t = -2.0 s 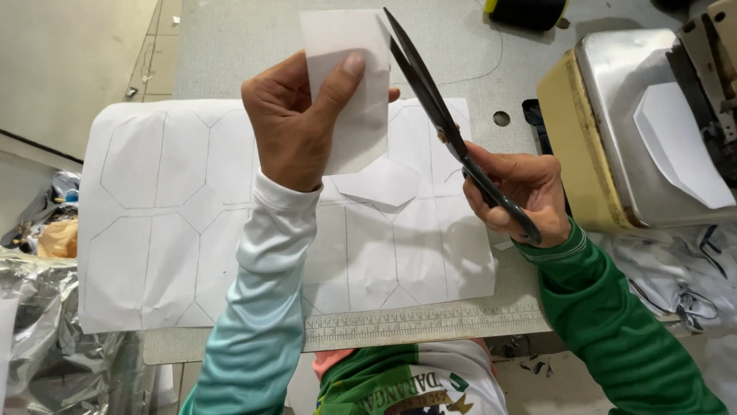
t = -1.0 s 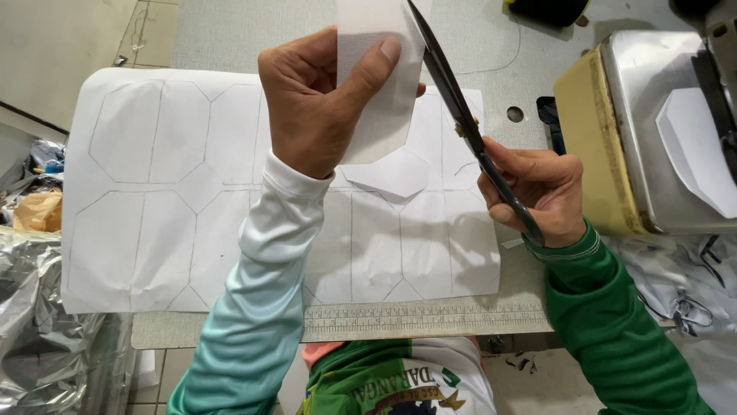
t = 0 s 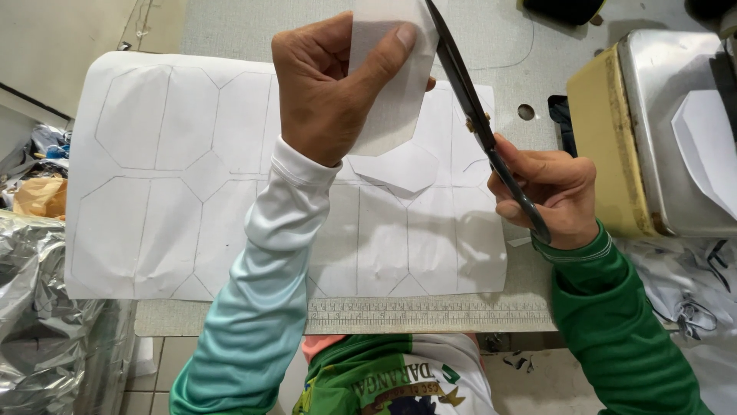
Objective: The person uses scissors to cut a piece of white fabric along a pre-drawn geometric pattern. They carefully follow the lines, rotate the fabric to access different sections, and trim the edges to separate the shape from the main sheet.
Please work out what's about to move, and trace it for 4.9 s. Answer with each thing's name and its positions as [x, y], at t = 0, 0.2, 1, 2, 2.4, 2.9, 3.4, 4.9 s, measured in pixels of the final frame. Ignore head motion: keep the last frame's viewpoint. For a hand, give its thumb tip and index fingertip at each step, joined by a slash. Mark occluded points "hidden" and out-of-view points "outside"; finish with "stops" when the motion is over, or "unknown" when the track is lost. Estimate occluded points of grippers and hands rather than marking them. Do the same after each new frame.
black tailor scissors: [480, 124] [479, 126] [478, 126] [498, 92] [485, 113] [478, 118] [499, 113] [499, 113]
translucent white fabric piece: [391, 71] [390, 71] [394, 78] [390, 78] [414, 170] [391, 141] [360, 38] [470, 124]
white fabric piece with angled corners: [395, 169] [395, 169] [395, 169] [395, 169] [395, 169] [395, 169] [395, 169] [469, 127]
left hand: [413, 34]/[413, 51] [412, 33]/[411, 51] [418, 42]/[411, 66] [387, 75]/[402, 48] [396, 194]/[428, 130] [397, 130]/[404, 111] [351, 21]/[345, 2] [441, 101]/[441, 75]
right hand: [497, 209]/[502, 135] [497, 210]/[501, 137] [497, 211]/[500, 136] [481, 153]/[509, 105] [493, 161]/[494, 127] [525, 164]/[492, 146] [495, 199]/[482, 205] [508, 137]/[522, 108]

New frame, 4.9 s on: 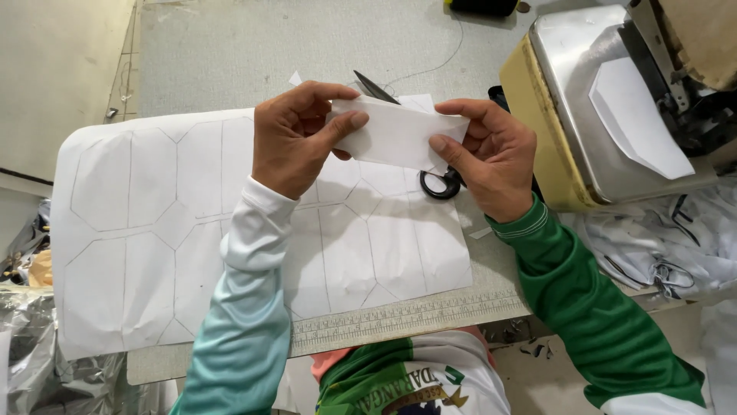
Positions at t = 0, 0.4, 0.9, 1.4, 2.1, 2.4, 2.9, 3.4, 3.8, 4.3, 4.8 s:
translucent white fabric piece: [397, 134] [412, 101] [408, 168] [385, 190] [450, 199] [394, 193] [406, 171] [426, 126] [423, 123] [388, 98] [388, 84]
white fabric piece with angled corners: [397, 136] [383, 103] [360, 175] [367, 182] [344, 145] [387, 192] [402, 174] [427, 131] [423, 126] [464, 77] [444, 70]
left hand: [361, 119]/[357, 96] [351, 103]/[347, 84] [384, 123]/[367, 93] [392, 133]/[405, 141] [323, 116]/[333, 91] [404, 164]/[420, 124] [408, 139]/[430, 145] [400, 147]/[393, 81] [399, 144]/[383, 91] [376, 115]/[352, 80] [373, 114]/[363, 61]
right hand: [438, 138]/[444, 109] [452, 118]/[467, 111] [438, 145]/[443, 127] [428, 184]/[432, 176] [478, 136]/[477, 130] [415, 154]/[432, 141] [427, 148]/[463, 122] [452, 122]/[478, 97] [451, 127]/[466, 91] [509, 95]/[529, 72] [433, 135]/[447, 104]

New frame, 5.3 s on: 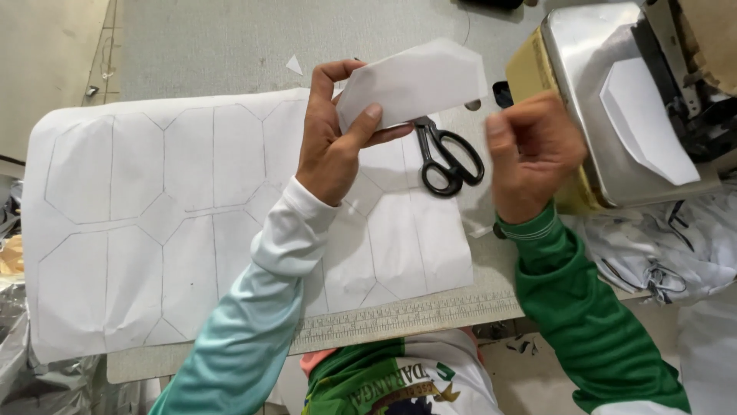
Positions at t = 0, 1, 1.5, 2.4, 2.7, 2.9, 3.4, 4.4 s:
translucent white fabric piece: [412, 88] [433, 99] [432, 103] [432, 100] [428, 115] [415, 120] [422, 110] [710, 142]
white fabric piece with angled corners: [415, 85] [433, 99] [432, 103] [432, 100] [428, 115] [415, 120] [422, 110] [710, 142]
left hand: [379, 108]/[364, 76] [379, 103]/[375, 78] [377, 103]/[374, 76] [381, 107]/[370, 74] [364, 116]/[363, 118] [346, 117]/[351, 126] [362, 105]/[356, 68] [672, 80]/[679, 87]
right hand: [494, 110]/[497, 127] [475, 112]/[500, 79] [477, 108]/[494, 84] [485, 104]/[502, 82] [484, 118]/[493, 119] [469, 131]/[480, 132] [480, 128]/[490, 108] outside

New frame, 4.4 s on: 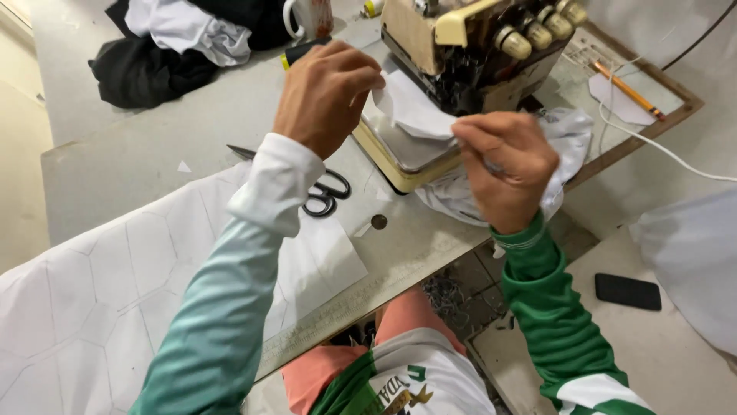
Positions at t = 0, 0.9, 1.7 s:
translucent white fabric piece: [412, 107] [427, 110] [419, 102]
white fabric piece with angled corners: [412, 107] [427, 110] [419, 102]
left hand: [381, 81]/[386, 83] [408, 98]/[424, 93] [424, 121]/[432, 112]
right hand: [458, 130]/[459, 122] [454, 135]/[444, 129] [449, 136]/[440, 130]

